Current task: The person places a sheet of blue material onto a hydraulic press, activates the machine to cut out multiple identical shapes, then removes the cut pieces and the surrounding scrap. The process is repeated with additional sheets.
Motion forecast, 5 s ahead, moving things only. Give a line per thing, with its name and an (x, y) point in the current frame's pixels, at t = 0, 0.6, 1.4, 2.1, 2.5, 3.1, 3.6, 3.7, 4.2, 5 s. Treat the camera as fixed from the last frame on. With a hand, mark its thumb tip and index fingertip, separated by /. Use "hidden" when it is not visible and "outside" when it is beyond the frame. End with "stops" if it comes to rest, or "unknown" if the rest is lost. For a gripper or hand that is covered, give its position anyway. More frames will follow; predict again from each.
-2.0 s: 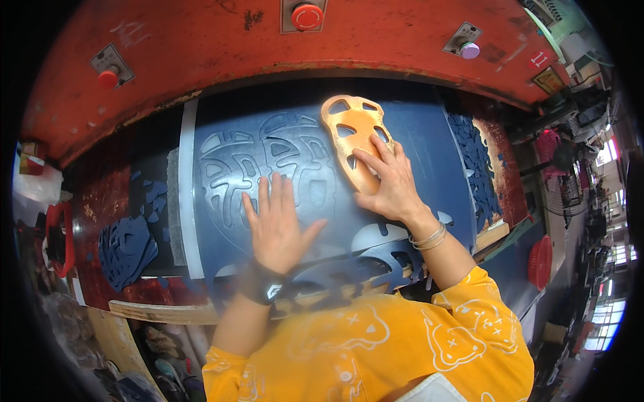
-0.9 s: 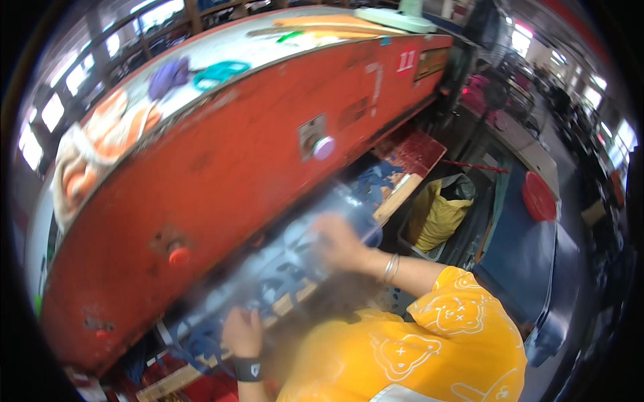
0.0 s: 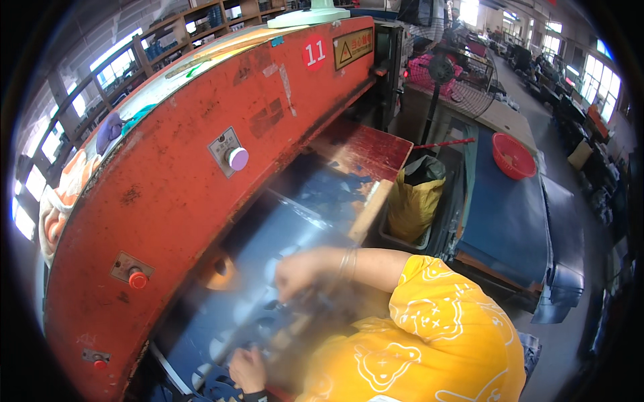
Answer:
orange cutting die: (217, 271) (229, 293) (278, 259) (238, 230) (238, 230) (238, 230) (251, 247) (256, 250) (295, 236) (351, 197)
large blue material sheet: (247, 286) (272, 312) (248, 323) (239, 307) (211, 296) (209, 311) (210, 331) (210, 331) (254, 322) (267, 308)
bunch of blue cut pieces: hidden hidden hidden hidden hidden hidden hidden hidden (297, 236) (310, 278)
red sliding press table with wooden edge: (267, 296) (270, 334) (270, 334) (265, 320) (242, 303) (239, 303) (288, 323) stops
left hand: (254, 348)/(250, 360) (257, 327)/(227, 315) (278, 336)/(255, 323) (253, 335)/(249, 342) (233, 297)/(231, 309) (236, 299)/(237, 309) (261, 311)/(257, 314) (266, 286)/(244, 281) (323, 282)/(288, 268) (294, 340)/(262, 328)
right hand: (279, 300)/(288, 289) (256, 328)/(233, 290) (300, 272)/(282, 245) (220, 158)/(239, 117) (306, 190)/(313, 191) (315, 206)/(324, 200) (288, 266)/(262, 228) (292, 275)/(265, 241) (313, 229)/(292, 217) (362, 194)/(342, 184)

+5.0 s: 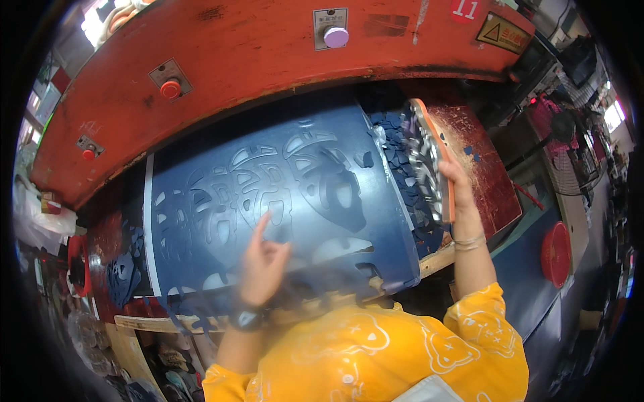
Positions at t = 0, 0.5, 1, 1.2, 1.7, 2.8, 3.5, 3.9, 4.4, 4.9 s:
orange cutting die: (431, 161) (438, 187) stops
bunch of blue cut pieces: (330, 183) (330, 183) (330, 183) (330, 183) (330, 183) (330, 183) (330, 183) (330, 183) (334, 201) (310, 176)
left hand: (277, 248)/(258, 217) (159, 288)/(143, 284) (233, 268)/(223, 246) (299, 247)/(296, 230) (305, 243)/(301, 233) (214, 192)/(205, 185) (202, 273)/(189, 259) (231, 295)/(222, 288) (347, 267)/(370, 238) (294, 170)/(307, 149)
right hand: (442, 166)/(429, 143) (418, 244)/(424, 212) (410, 240)/(406, 217) (348, 211)/(343, 195) (348, 205)/(345, 198) (352, 202)/(350, 196) (353, 199)/(350, 193) (411, 215)/(411, 204) (391, 207)/(389, 195) (330, 205)/(341, 183)

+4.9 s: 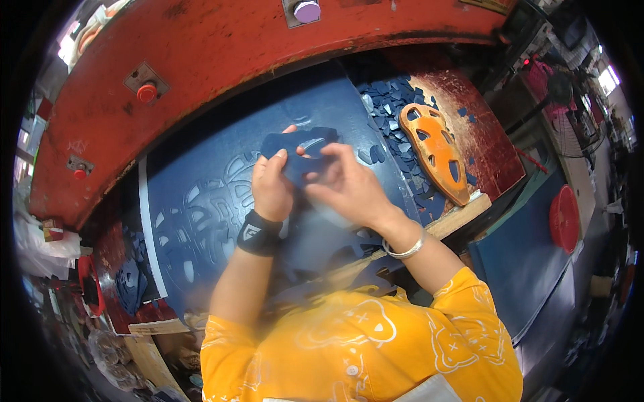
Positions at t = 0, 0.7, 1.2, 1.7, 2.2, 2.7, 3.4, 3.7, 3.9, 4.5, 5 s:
bunch of blue cut pieces: (300, 156) (257, 192) (240, 182) (180, 148) (210, 220) (178, 195) (174, 255) (170, 259) (173, 252) (148, 220) (144, 216)
left hand: (278, 151)/(289, 127) (280, 240)/(296, 201) (218, 179)/(236, 156) (124, 132)/(136, 120) (240, 280)/(251, 245) (137, 188)/(152, 167) (202, 305)/(204, 270) (196, 308)/(185, 264) (200, 298)/(192, 260) (117, 220)/(125, 203) (119, 211)/(131, 204)
right hand: (320, 182)/(329, 158) (349, 178)/(339, 175) (329, 182)/(326, 167) (275, 211)/(278, 209) (285, 207)/(285, 204) (199, 233)/(172, 207) (234, 231)/(225, 223) (235, 230)/(226, 222) (236, 230)/(227, 223) (184, 240)/(173, 229) (157, 248)/(146, 243)

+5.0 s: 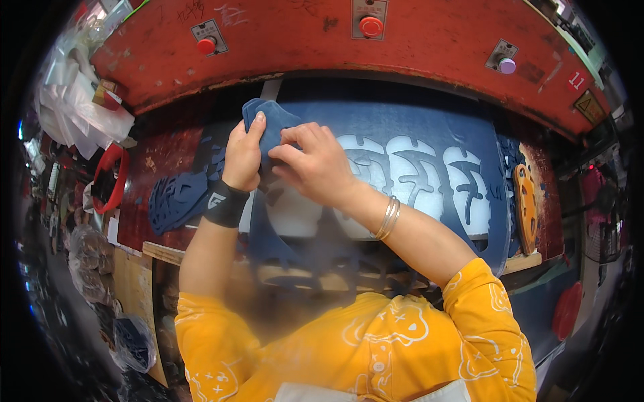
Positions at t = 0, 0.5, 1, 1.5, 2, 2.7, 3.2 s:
bunch of blue cut pieces: (272, 133) (280, 120) (226, 65) (248, 58) (210, 115) (179, 192) (179, 192)
left hand: (255, 109)/(270, 111) (272, 94)/(286, 99) (185, 27)/(201, 26) (223, 2)/outside (171, 67)/(182, 56) (254, 257)/(237, 229) (264, 150)/(259, 136)
right hand: (284, 173)/(283, 161) (290, 142)/(305, 138) (319, 213)/(328, 211) (274, 172)/(280, 124) (307, 178)/(312, 131) (510, 243)/(519, 224) (499, 191)/(506, 181)

